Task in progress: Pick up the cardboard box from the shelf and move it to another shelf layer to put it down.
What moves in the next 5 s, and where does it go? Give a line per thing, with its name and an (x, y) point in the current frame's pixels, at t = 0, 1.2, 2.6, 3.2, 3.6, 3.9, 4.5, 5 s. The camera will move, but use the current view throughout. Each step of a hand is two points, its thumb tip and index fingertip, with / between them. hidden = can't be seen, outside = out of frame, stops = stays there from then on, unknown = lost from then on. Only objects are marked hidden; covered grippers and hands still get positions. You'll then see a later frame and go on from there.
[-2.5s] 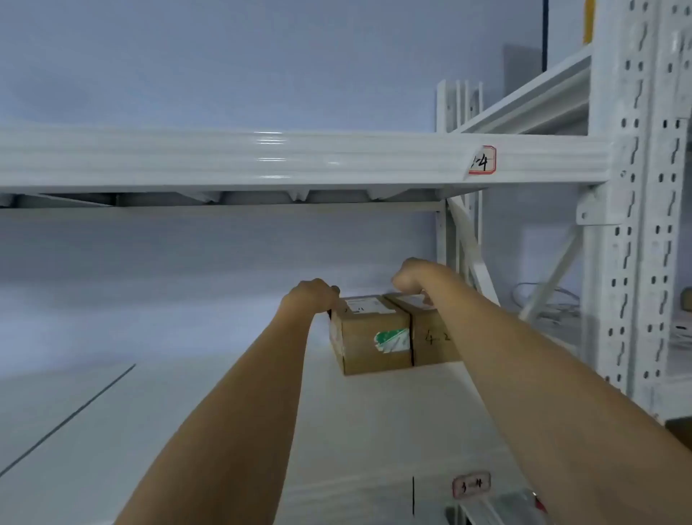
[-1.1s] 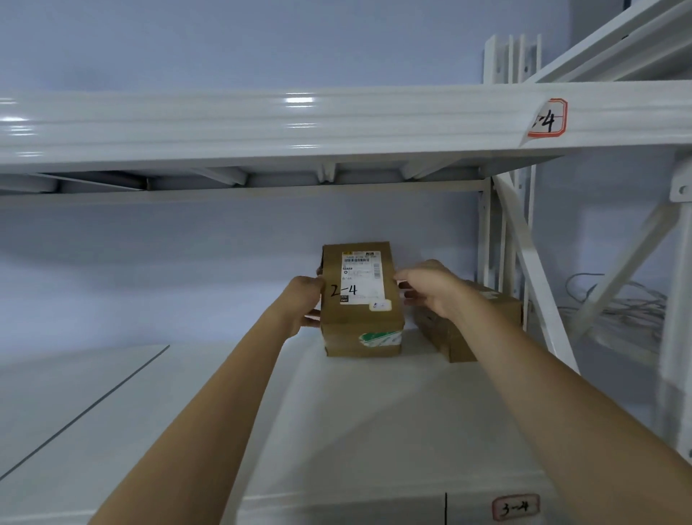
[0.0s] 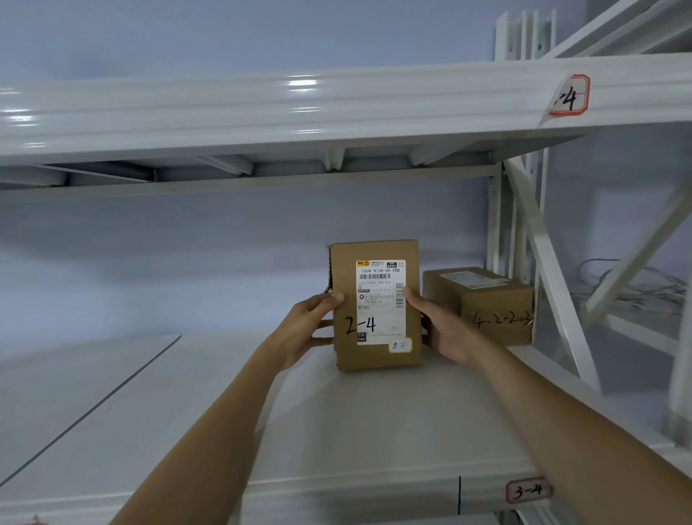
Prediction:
cardboard box marked 2-4 with green tape: (375, 305) (374, 306) outside outside outside outside outside outside
left hand: (342, 293)/(346, 297) (340, 297)/(343, 297) outside outside outside outside outside outside
right hand: (399, 290)/(387, 298) (397, 301)/(393, 302) outside outside outside outside outside outside

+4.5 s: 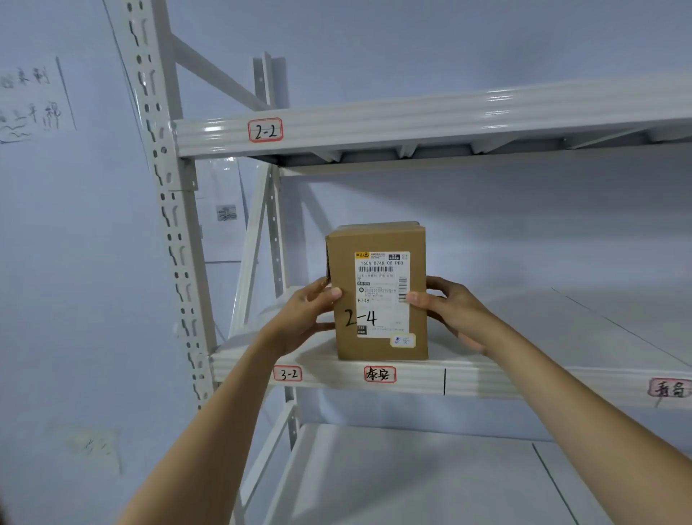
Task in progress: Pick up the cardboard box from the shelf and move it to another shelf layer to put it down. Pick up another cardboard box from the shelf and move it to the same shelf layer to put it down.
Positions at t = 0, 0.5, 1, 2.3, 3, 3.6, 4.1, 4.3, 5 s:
left hand: (341, 291)/(348, 279) (342, 290)/(345, 277) (343, 362)/(318, 344) outside outside outside outside outside outside
right hand: (405, 298)/(402, 284) (399, 303)/(412, 281) (464, 351)/(480, 309) outside outside outside outside outside outside

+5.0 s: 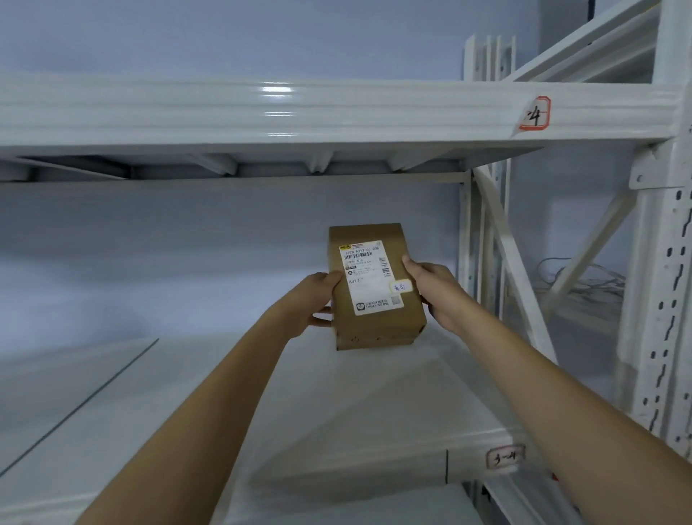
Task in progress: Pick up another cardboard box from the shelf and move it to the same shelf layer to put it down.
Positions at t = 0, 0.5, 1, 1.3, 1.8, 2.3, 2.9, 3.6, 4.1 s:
cardboard box marked 4-2-2-3: (375, 286) (340, 300) (356, 337) (344, 350) (252, 368) (51, 405) (40, 360) (118, 349) (126, 355)
left hand: (338, 269)/(344, 282) (268, 288)/(272, 292) (270, 359)/(293, 357) (259, 388)/(291, 387) outside/(37, 501) unknown
right hand: (401, 256)/(393, 271) (352, 285)/(364, 286) (389, 328)/(355, 339) (402, 361)/(361, 371) (229, 435)/(176, 442) unknown

